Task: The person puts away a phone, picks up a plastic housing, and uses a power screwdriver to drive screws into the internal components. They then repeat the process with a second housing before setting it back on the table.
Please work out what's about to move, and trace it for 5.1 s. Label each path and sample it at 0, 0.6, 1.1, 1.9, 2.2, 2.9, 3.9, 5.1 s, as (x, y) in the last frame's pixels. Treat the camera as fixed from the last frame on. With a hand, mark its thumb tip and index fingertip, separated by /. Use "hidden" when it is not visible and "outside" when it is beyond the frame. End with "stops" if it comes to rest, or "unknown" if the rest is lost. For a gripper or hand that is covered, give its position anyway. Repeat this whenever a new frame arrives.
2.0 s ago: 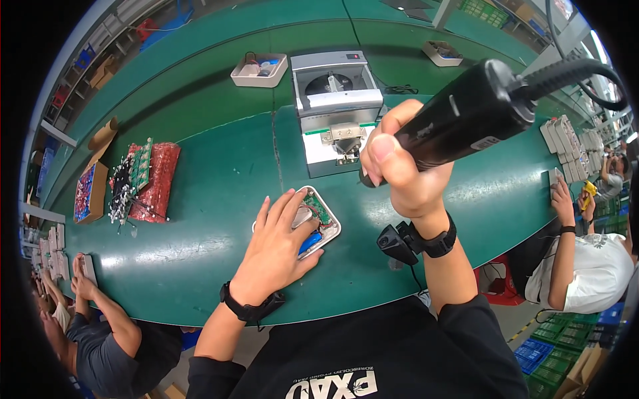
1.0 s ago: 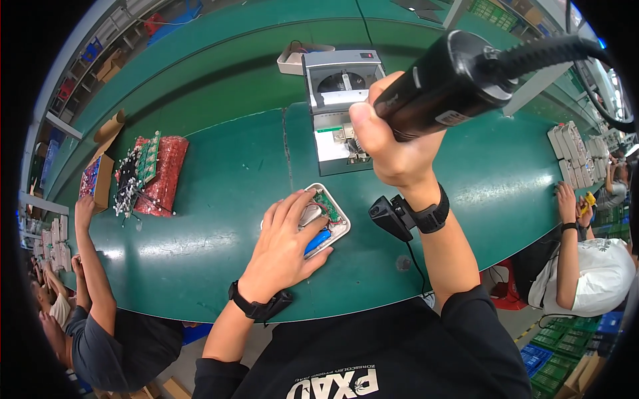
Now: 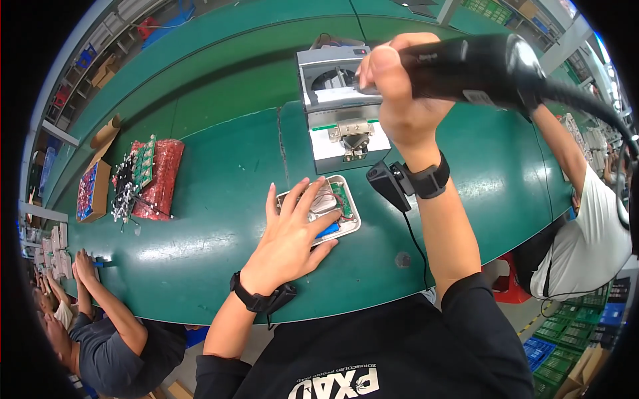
black power screwdriver: (449, 72) (399, 63) (444, 85) (420, 116) (403, 114) (387, 121) (454, 165) (474, 243)
right hand: (394, 57)/(401, 54) (349, 84)/(359, 100) (381, 79)/(382, 87) (363, 133)/(372, 136) (340, 136)/(352, 133) (331, 146)/(340, 140) (414, 158)/(414, 162) (504, 294)/(471, 240)

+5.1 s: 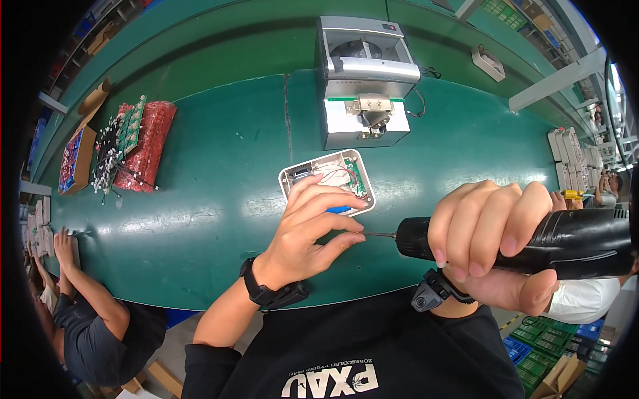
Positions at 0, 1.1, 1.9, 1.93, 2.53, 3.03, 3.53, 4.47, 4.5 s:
black power screwdriver: (524, 242) (522, 233) (511, 239) (511, 238) (507, 237) (504, 234) (496, 233) (451, 188) (453, 190)
left hand: (355, 239)/(355, 231) (355, 236)/(356, 226) (351, 234)/(351, 228) (351, 235)/(352, 228) (349, 233)/(350, 226) (349, 231)/(346, 228) (349, 232)/(349, 222) (340, 224)/(340, 176) (340, 224)/(340, 176)
right hand: (550, 296)/(518, 239) (547, 290)/(512, 231) (514, 305)/(491, 236) (512, 304)/(489, 235) (510, 305)/(482, 234) (499, 304)/(474, 230) (470, 300)/(455, 229) (362, 213)/(388, 185) (364, 214)/(390, 186)

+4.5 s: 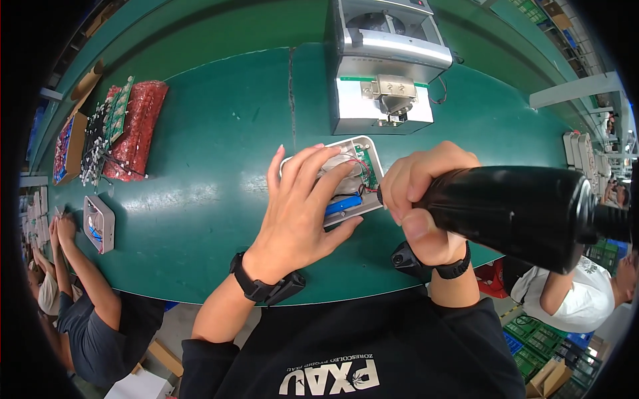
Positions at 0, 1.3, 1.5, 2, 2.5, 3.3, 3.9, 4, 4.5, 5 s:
black power screwdriver: (487, 209) (487, 166) (490, 163) (486, 158) (576, 230) (506, 80) (555, 190) (536, 194) (416, 154) (412, 161)
white plastic housing with electronics: (334, 181) (348, 192) (343, 195) (339, 187) (190, 188) hidden hidden hidden hidden hidden
white plastic housing with electronics: (99, 223) (99, 223) (99, 223) (99, 223) (99, 223) (174, 225) (326, 222) (330, 221) (330, 227) (331, 227)
left hand: (347, 219)/(351, 167) (347, 215)/(346, 153) (348, 217)/(346, 154) (350, 214)/(342, 149) (269, 184)/(240, 128) (201, 236)/(154, 203) (338, 250)/(317, 180) (342, 250)/(325, 179) (345, 252)/(338, 182) (343, 252)/(338, 183)
right hand: (382, 226)/(414, 192) (392, 185)/(413, 169) (397, 182)/(415, 169) (406, 171)/(419, 161) (588, 254)/(559, 205) (449, 59)/(466, 68) (479, 198)/(484, 174) (450, 212)/(461, 185) (341, 176)/(366, 165) (336, 180)/(359, 168)

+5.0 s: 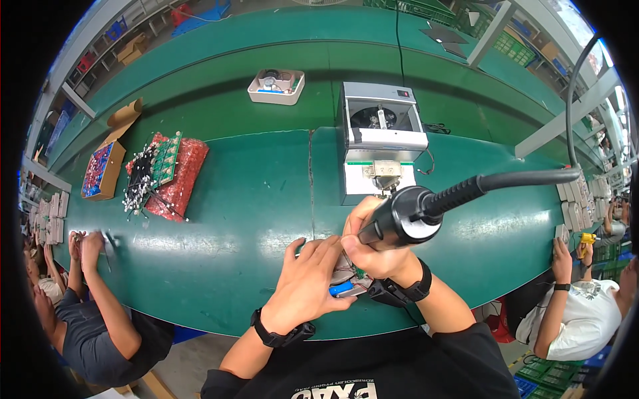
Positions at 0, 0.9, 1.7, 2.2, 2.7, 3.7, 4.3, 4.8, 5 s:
black power screwdriver: (394, 223) (448, 183) (404, 203) (478, 200) (438, 231) stops
white plastic housing with electronics: (337, 269) (338, 233) (336, 231) (310, 222) (303, 86) stops
left hand: (348, 296)/(344, 243) (357, 255)/(325, 207) (356, 253)/(321, 207) (311, 250)/(301, 196) (357, 266)/(354, 263) (354, 290)/(334, 283) (353, 276)/(333, 271) (347, 270)/(337, 265) (344, 268)/(335, 264)
right hand: (342, 238)/(357, 230) (384, 188)/(399, 187) (353, 214)/(367, 210) (437, 187)/(432, 192) (443, 233)/(440, 231) (421, 294)/(416, 293) (458, 276)/(442, 283) (518, 175)/(509, 184) (495, 172)/(484, 180)

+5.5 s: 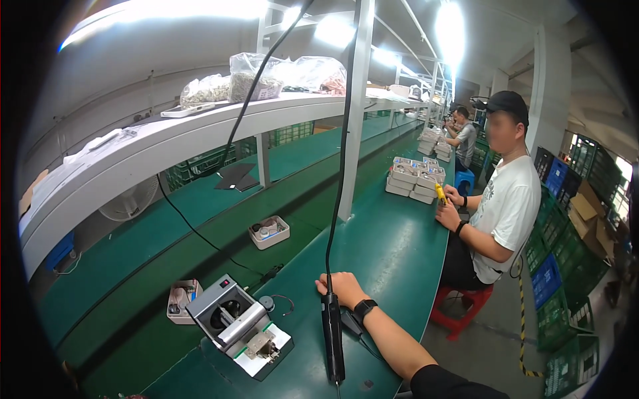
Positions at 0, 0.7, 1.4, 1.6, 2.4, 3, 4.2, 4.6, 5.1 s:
right hand: (318, 283)/(329, 287) (321, 284)/(327, 286) (318, 285)/(326, 288) (320, 285)/(322, 285) (330, 286)/(322, 290) (323, 275)/(322, 290) (396, 252)/(393, 257) (398, 249)/(399, 254) (402, 249)/(405, 254)

